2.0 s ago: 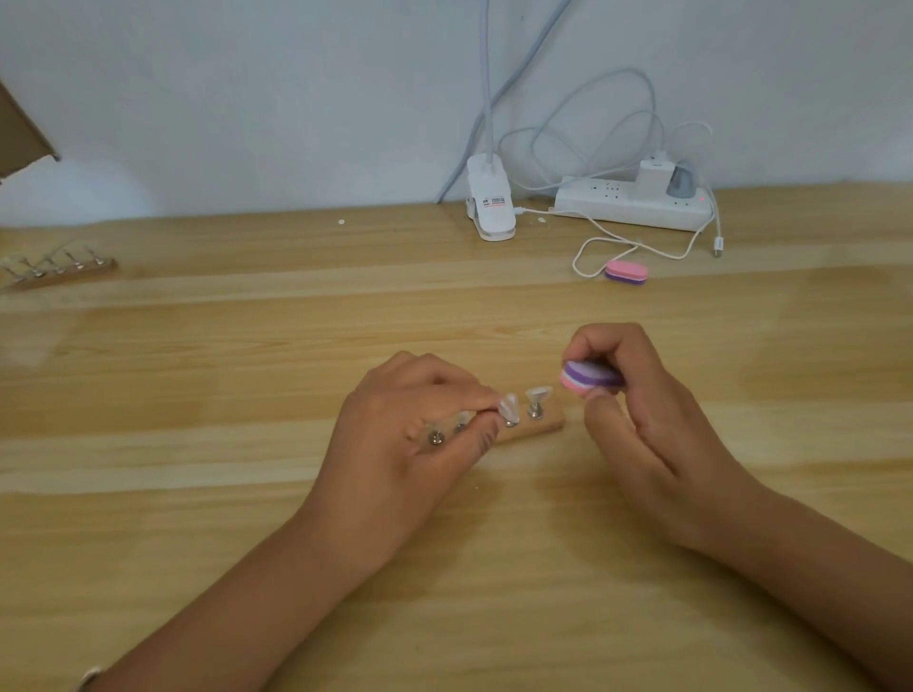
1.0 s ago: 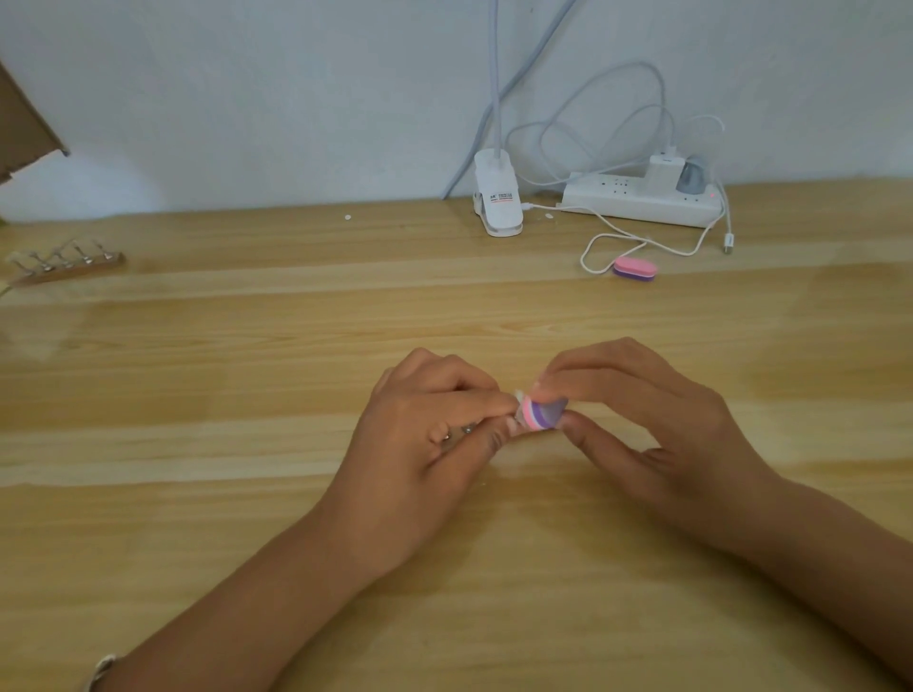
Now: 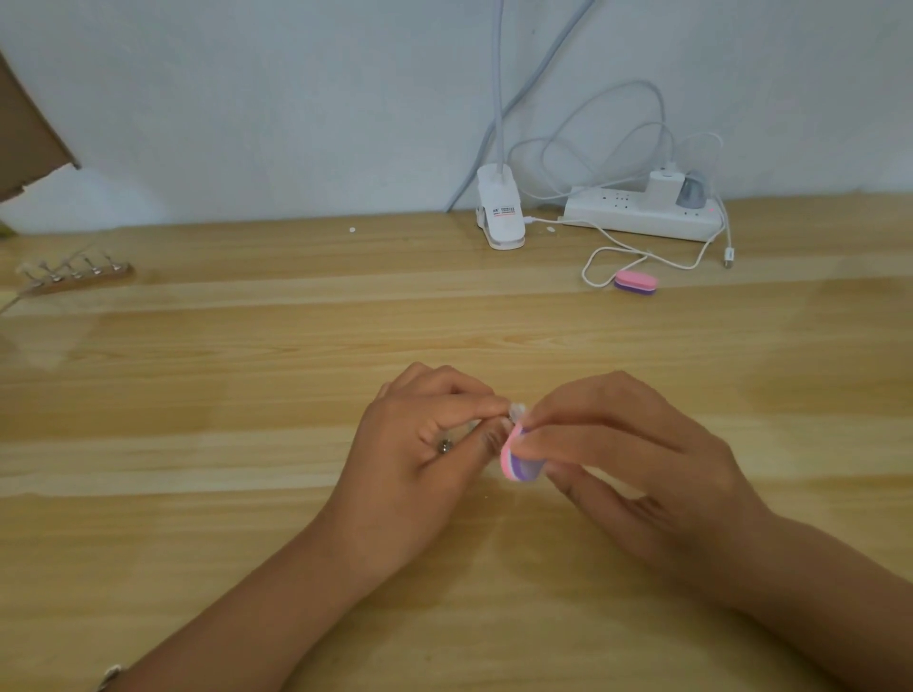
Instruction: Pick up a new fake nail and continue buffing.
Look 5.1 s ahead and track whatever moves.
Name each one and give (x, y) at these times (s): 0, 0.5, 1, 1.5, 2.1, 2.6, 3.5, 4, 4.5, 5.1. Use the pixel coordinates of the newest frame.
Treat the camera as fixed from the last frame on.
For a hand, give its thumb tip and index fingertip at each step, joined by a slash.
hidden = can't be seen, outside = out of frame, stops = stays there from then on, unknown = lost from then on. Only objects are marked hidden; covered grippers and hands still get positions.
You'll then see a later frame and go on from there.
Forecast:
pink and purple nail buffer: (521, 458) (542, 422) (544, 410) (543, 407) (539, 412) (529, 428) (546, 400) (521, 428) (527, 426) (533, 433)
left hand: (519, 418)/(537, 404) (522, 430)/(531, 414) (527, 434)/(536, 425) (529, 436)/(544, 429) (534, 436)/(542, 440) (531, 438)/(548, 441) (520, 429)/(534, 431) (529, 426)/(540, 417) (526, 423)/(544, 416) (530, 423)/(536, 411)
right hand: (550, 435)/(520, 428) (563, 417)/(543, 396) (574, 401)/(547, 394) (576, 391)/(550, 391) (571, 398)/(545, 396) (561, 409)/(534, 398) (574, 392)/(549, 375) (558, 414)/(521, 387) (562, 409)/(523, 393) (567, 407)/(533, 399)

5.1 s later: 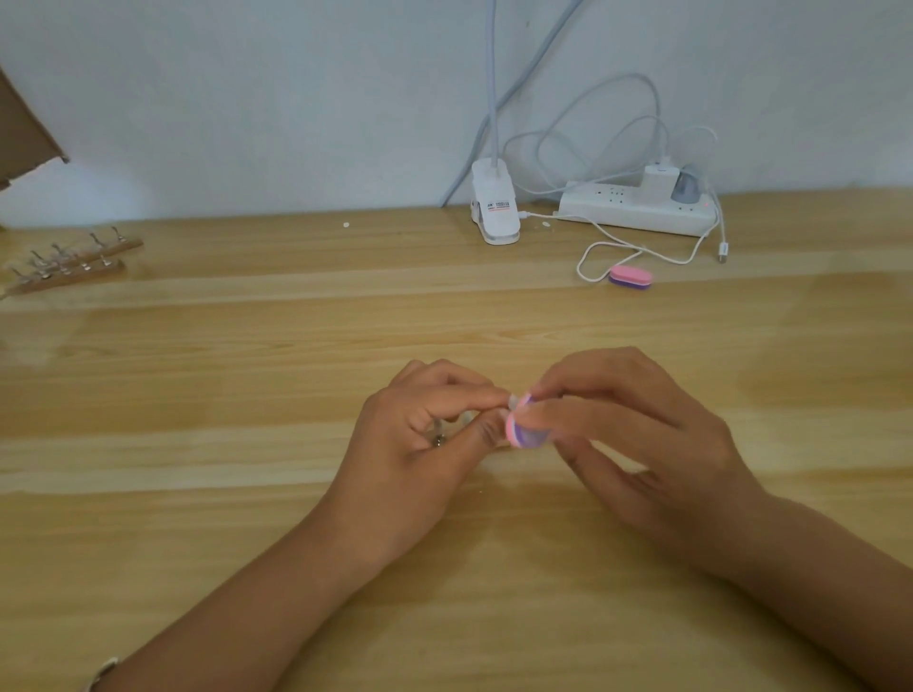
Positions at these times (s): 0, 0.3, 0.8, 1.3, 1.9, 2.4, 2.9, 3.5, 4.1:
pink and purple nail buffer: (526, 428) (570, 379) (527, 432) (523, 431) (514, 443) (541, 405) (512, 437) (506, 448) (526, 431)
right hand: (560, 402)/(526, 394) (590, 377)/(569, 353) (555, 412)/(523, 392) (549, 412)/(517, 392) (550, 416)/(511, 402) (579, 387)/(538, 381) (553, 408)/(508, 398) (540, 421)/(500, 417) (560, 412)/(523, 394)

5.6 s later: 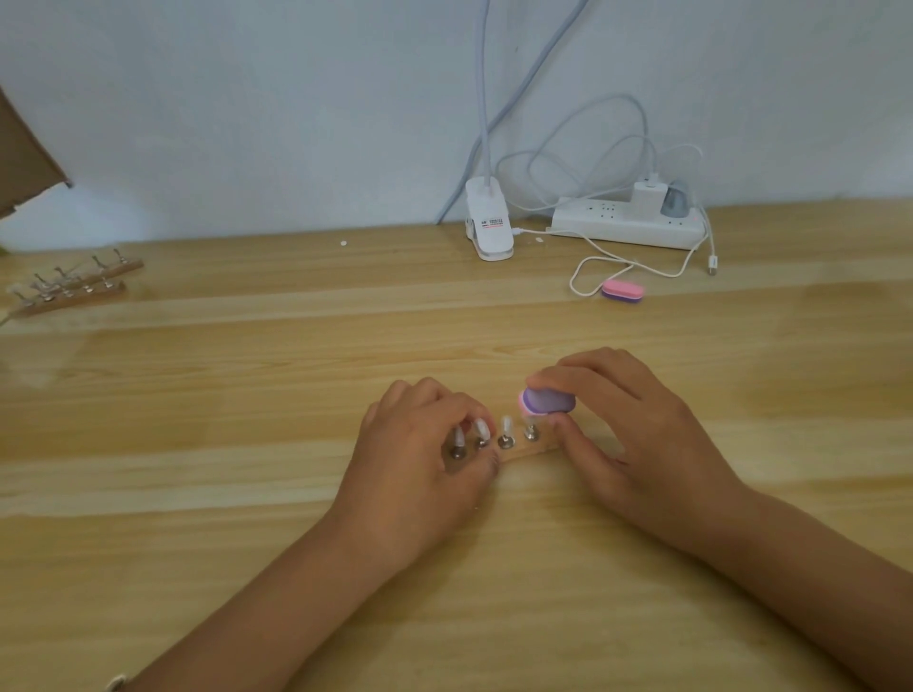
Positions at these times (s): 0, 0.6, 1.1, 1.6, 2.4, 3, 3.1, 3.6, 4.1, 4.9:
pink and purple nail buffer: (548, 401) (551, 398) (568, 397) (512, 447) (504, 459) (518, 444) (548, 404) (507, 456) (534, 425) (537, 419)
left hand: (501, 452)/(501, 435) (523, 427)/(526, 417) (506, 444)/(520, 444) (513, 443)/(535, 443) (515, 445)/(538, 435) (513, 443)/(530, 426) (506, 437)/(522, 426) (533, 446)/(534, 441) (518, 434)/(528, 426) (525, 446)/(539, 455)
right hand: (559, 413)/(537, 380) (557, 413)/(536, 384) (576, 409)/(562, 375) (545, 431)/(511, 411) (542, 434)/(504, 416) (550, 429)/(515, 411) (576, 398)/(548, 381) (544, 434)/(506, 419) (553, 415)/(531, 394) (565, 406)/(535, 400)

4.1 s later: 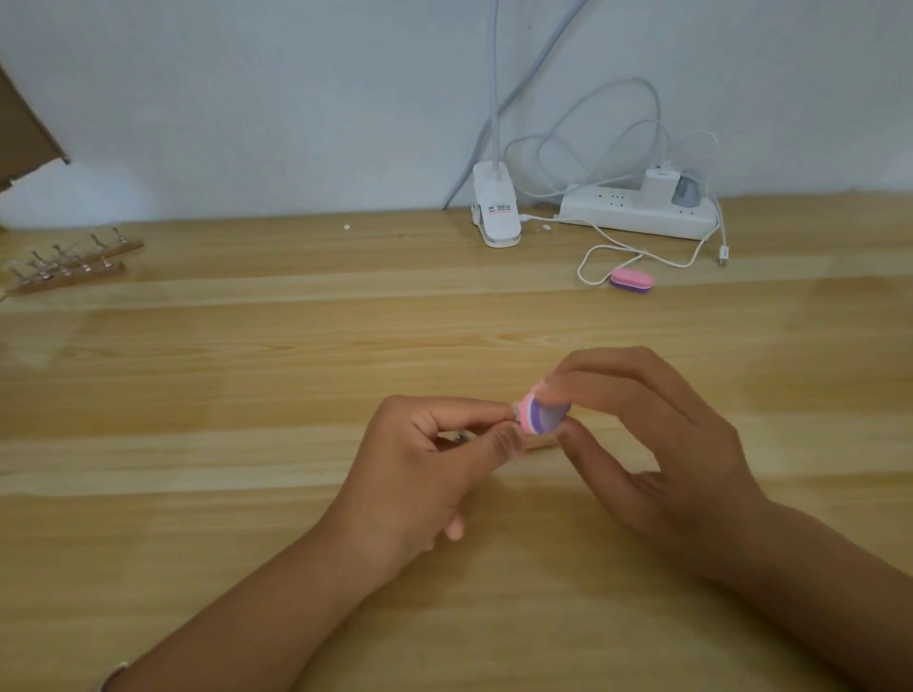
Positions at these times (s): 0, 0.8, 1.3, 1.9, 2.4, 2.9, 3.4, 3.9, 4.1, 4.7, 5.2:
pink and purple nail buffer: (544, 412) (546, 407) (542, 410) (537, 433) (541, 447) (542, 433) (545, 422) (527, 450) (532, 436) (533, 431) (537, 422)
left hand: (527, 421)/(538, 413) (535, 433)/(548, 443) (533, 442)/(547, 454) (516, 432)/(529, 479) (526, 444)/(527, 489) (518, 434)/(519, 474) (515, 428)/(516, 475) (516, 432)/(512, 477) (513, 431)/(512, 473) (501, 425)/(510, 466) (524, 430)/(541, 433)
right hand: (563, 402)/(541, 381) (575, 394)/(546, 387) (580, 390)/(541, 391) (572, 408)/(534, 404) (572, 418)/(539, 405) (570, 410)/(533, 394) (571, 404)/(536, 387) (557, 424)/(524, 414) (560, 415)/(528, 399) (561, 413)/(529, 397) (567, 412)/(539, 385)

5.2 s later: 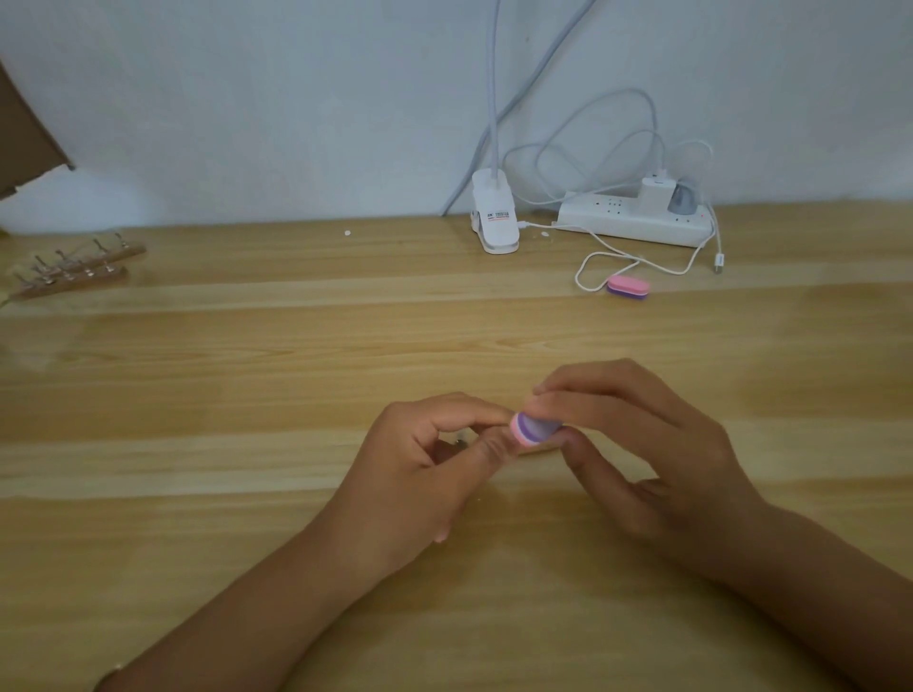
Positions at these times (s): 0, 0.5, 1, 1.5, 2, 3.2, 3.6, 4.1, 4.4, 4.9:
pink and purple nail buffer: (535, 427) (538, 420) (528, 431) (509, 445) (541, 412) (549, 383) (552, 383) (539, 408) (540, 412) (548, 406)
left hand: (522, 434)/(539, 438) (521, 441)/(530, 435) (526, 441)/(530, 431) (535, 436)/(533, 429) (515, 428)/(526, 419) (524, 430)/(525, 430) (528, 445)/(515, 423) (519, 449)/(519, 445) (545, 452)/(526, 445) (521, 426)/(530, 424)
right hand: (564, 417)/(537, 390) (565, 409)/(535, 396) (559, 420)/(525, 403) (541, 431)/(512, 411) (564, 410)/(542, 381) (562, 400)/(542, 366) (564, 400)/(544, 366) (553, 421)/(529, 392) (551, 428)/(523, 404) (553, 420)/(528, 397)

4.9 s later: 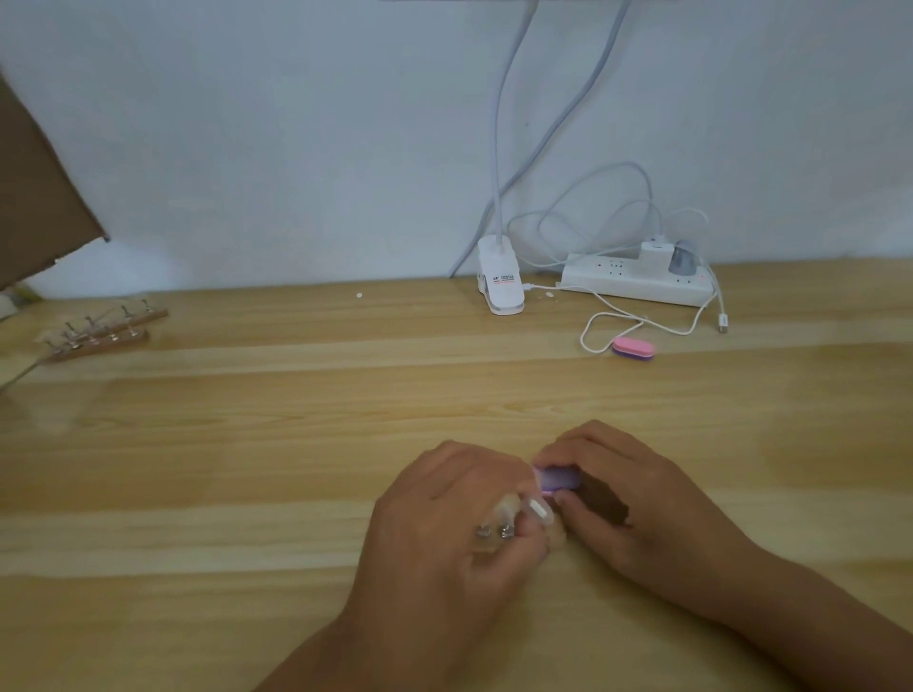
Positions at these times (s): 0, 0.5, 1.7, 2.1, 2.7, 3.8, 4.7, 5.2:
pink and purple nail buffer: (556, 479) (566, 450) (546, 500) (522, 533) (525, 530) (522, 515) (524, 508) (562, 455)
clear fake nail on metal peg: (538, 509) (498, 472) (516, 512) (515, 503) (512, 490) hidden hidden (517, 497)
left hand: (529, 508)/(538, 505) (500, 469)/(519, 480) (518, 506)/(529, 509) (522, 510)/(534, 509) (518, 493)/(535, 490) (532, 507)/(542, 502) (542, 511)/(539, 490) (517, 497)/(522, 506)
right hand: (562, 494)/(536, 470) (577, 471)/(561, 429) (587, 482)/(542, 466) (567, 504)/(516, 494) (564, 500)/(523, 488) (558, 496)/(521, 480) (554, 495)/(524, 475) (589, 461)/(562, 436)

